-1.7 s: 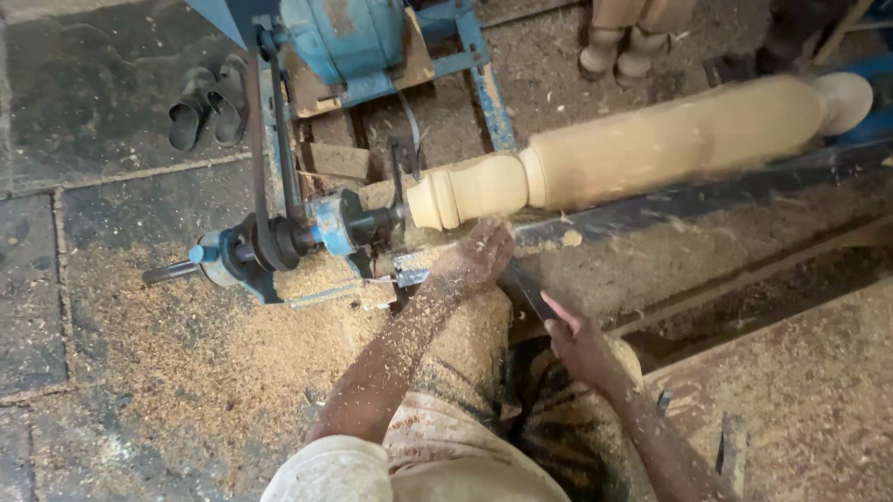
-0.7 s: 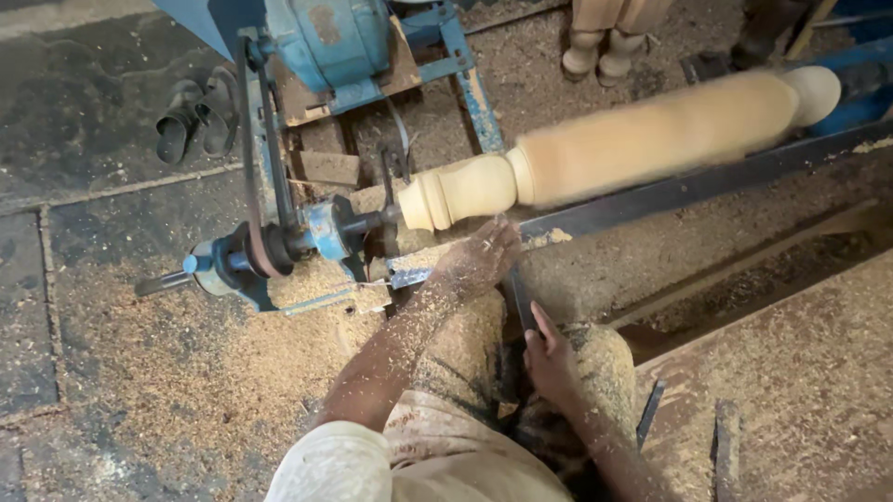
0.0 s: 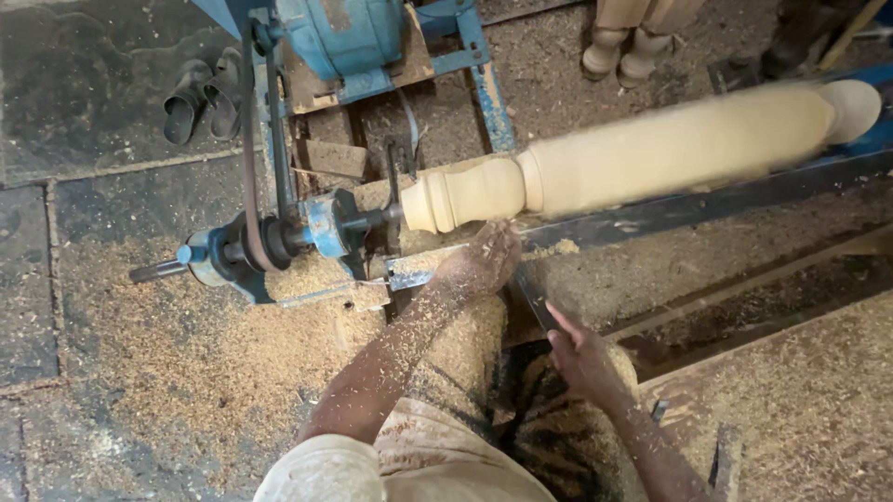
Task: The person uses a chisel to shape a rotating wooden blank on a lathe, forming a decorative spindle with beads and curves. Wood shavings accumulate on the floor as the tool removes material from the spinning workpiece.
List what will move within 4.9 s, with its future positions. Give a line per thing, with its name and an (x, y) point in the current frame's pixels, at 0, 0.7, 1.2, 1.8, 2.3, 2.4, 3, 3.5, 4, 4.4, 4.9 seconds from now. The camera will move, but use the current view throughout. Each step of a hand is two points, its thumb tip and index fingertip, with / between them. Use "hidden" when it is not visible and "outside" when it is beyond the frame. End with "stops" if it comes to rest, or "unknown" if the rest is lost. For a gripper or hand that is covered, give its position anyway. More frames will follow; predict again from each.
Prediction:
dark flat steel chisel: (537, 304) (539, 293) (535, 306) (490, 336) (534, 308) (535, 306) (535, 308) (535, 303) (544, 296) (523, 305) (518, 313)
left hand: (491, 268)/(510, 241) (497, 265)/(510, 236) (469, 301)/(472, 266) (414, 343)/(425, 308) (507, 280)/(533, 258) (505, 279)/(531, 256) (499, 274)/(533, 255) (501, 275)/(531, 250) (497, 275)/(526, 248) (494, 282)/(526, 249) (490, 274)/(519, 254)
right hand: (551, 336)/(548, 305) (559, 322)/(553, 290) (558, 342)/(560, 308) (504, 375)/(505, 345) (539, 350)/(545, 319) (541, 347)/(544, 315) (541, 347)/(544, 318) (540, 346)/(545, 317) (560, 338)/(560, 308) (523, 345)/(531, 318) (517, 351)/(526, 317)

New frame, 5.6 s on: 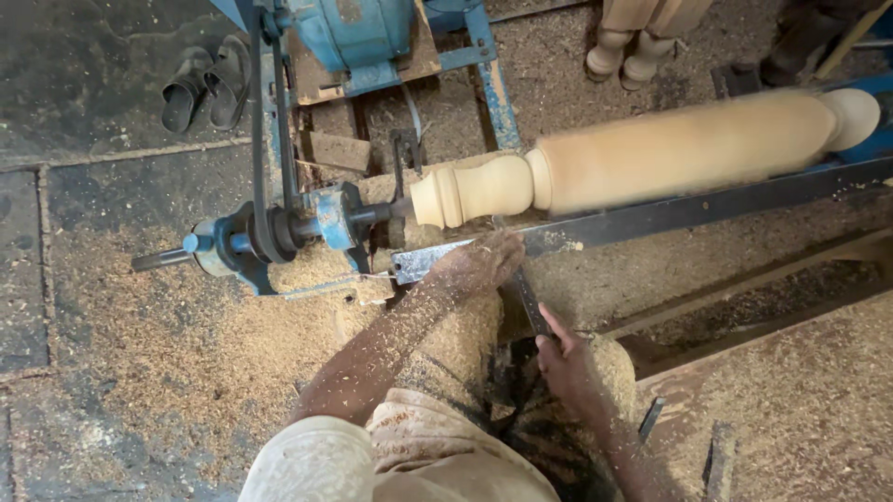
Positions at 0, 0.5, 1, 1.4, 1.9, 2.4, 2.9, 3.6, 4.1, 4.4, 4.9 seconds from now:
dark flat steel chisel: (529, 300) (533, 300) (544, 289) (524, 301) (511, 316) (502, 312) (500, 314) (526, 309) (528, 297) (525, 303) (519, 303)
left hand: (487, 264)/(515, 245) (479, 245)/(500, 232) (494, 252)/(504, 235) (481, 276)/(499, 249) (471, 261)/(489, 245) (460, 245)/(480, 232) (483, 262)/(501, 241) (463, 253)/(489, 244) (478, 256)/(498, 240) stops
right hand: (539, 342)/(541, 307) (548, 332)/(544, 297) (561, 316)/(554, 283) (540, 335)/(536, 301) (520, 351)/(521, 317) (504, 349)/(510, 321) (498, 347)/(509, 319) (541, 341)/(537, 306) (547, 333)/(540, 298) (541, 331)/(534, 296) (532, 333)/(529, 302)

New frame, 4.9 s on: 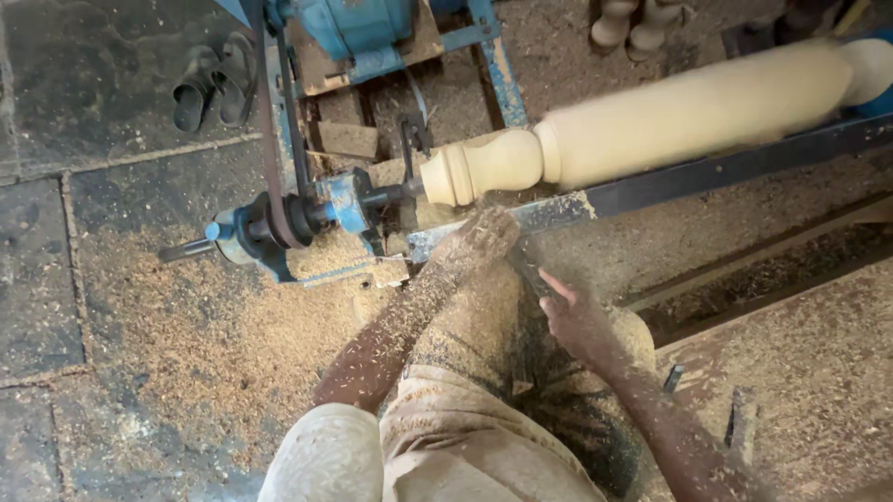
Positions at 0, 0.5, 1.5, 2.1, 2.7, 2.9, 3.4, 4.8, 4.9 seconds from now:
dark flat steel chisel: (532, 275) (519, 284) (527, 274) (529, 278) (525, 277) (524, 279) (520, 280) (532, 310) (525, 298)
left hand: (490, 236)/(512, 217) (496, 239)/(511, 218) (491, 241)/(510, 219) (493, 239)/(511, 217) (493, 240)/(510, 216) (490, 239)/(510, 221) (492, 245)/(509, 220) (346, 345)/(336, 328) (380, 326)/(372, 310)
right hand: (546, 303)/(541, 273) (524, 314)/(528, 282) (543, 306)/(537, 273) (542, 306)/(536, 273) (539, 303)/(533, 271) (537, 304)/(532, 271) (527, 307)/(527, 278) (545, 346)/(547, 328) (537, 343)/(535, 344)

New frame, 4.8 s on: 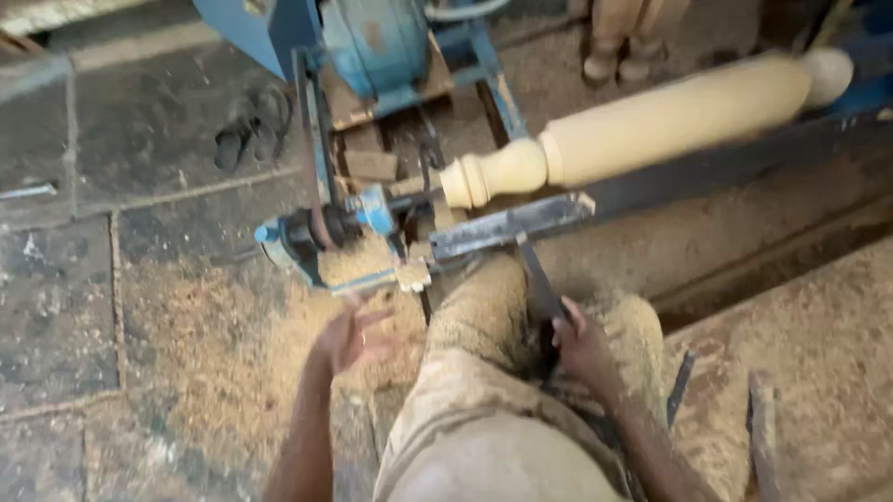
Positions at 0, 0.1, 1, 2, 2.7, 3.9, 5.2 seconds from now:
dark flat steel chisel: (541, 286) (534, 277) (542, 256) (552, 247) (552, 243) (557, 241) (546, 253)
left hand: (367, 337)/(358, 322) (399, 313)/(392, 299) (521, 232)/(544, 206) (521, 228)/(538, 202) (521, 224)/(533, 197) (523, 223)/(531, 196) (513, 232)/(533, 207)
right hand: (556, 317)/(557, 303) (549, 317)/(547, 320) (545, 290)/(549, 267) (566, 279)/(564, 251) (568, 270)/(563, 241) (575, 261)/(568, 239) (558, 281)/(556, 253)

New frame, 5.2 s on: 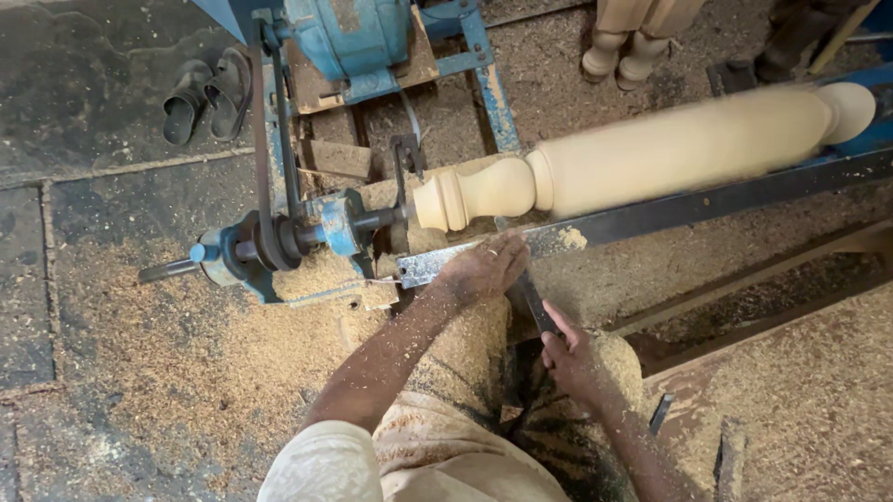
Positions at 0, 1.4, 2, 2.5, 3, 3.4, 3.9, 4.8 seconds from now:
dark flat steel chisel: (534, 303) (548, 294) (528, 302) (537, 304) (545, 302) (551, 301) (554, 292) (556, 288)
right hand: (545, 339)/(545, 304) (566, 320)/(558, 287) (528, 342)/(536, 312) (546, 341)/(547, 308) (560, 339)/(558, 303) (569, 334)/(565, 294) (573, 325)/(567, 288) (576, 315)/(568, 282)

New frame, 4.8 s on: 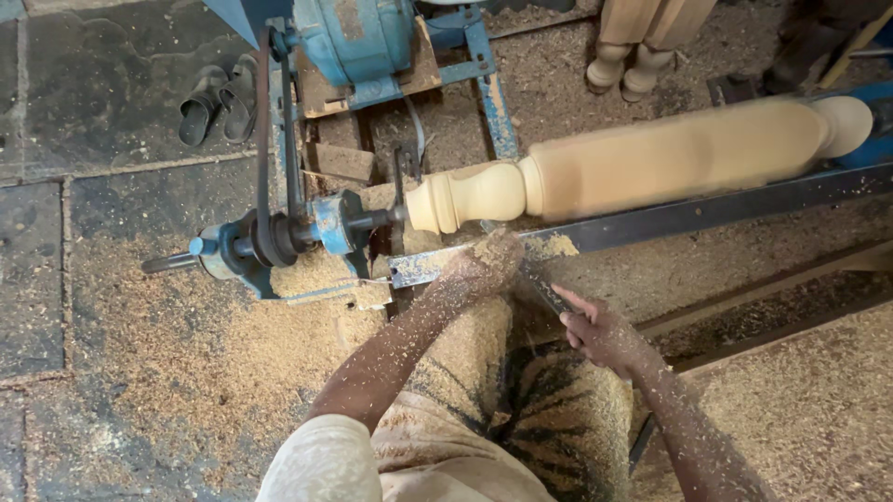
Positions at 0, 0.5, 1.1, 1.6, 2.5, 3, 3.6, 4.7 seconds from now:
dark flat steel chisel: (547, 293) (549, 289) (547, 272) (546, 285) (652, 396) outside stops
narrow blue-grey steel chisel: (642, 441) (642, 441) (642, 441) (642, 441) (613, 461) (602, 469) (686, 473) (525, 301)
left hand: (502, 265)/(516, 245) (502, 270)/(514, 246) (515, 268)/(511, 240) (487, 284)/(497, 247) (331, 358)/(326, 337) (366, 363)/(362, 329) (414, 349)/(408, 322) (504, 278)/(539, 255)
right hand: (563, 320)/(558, 286) (564, 314)/(558, 285) (572, 294)/(559, 269) (568, 311)/(560, 277) (640, 440)/(659, 419) outside (646, 483)/(640, 482) (508, 330)/(524, 305)

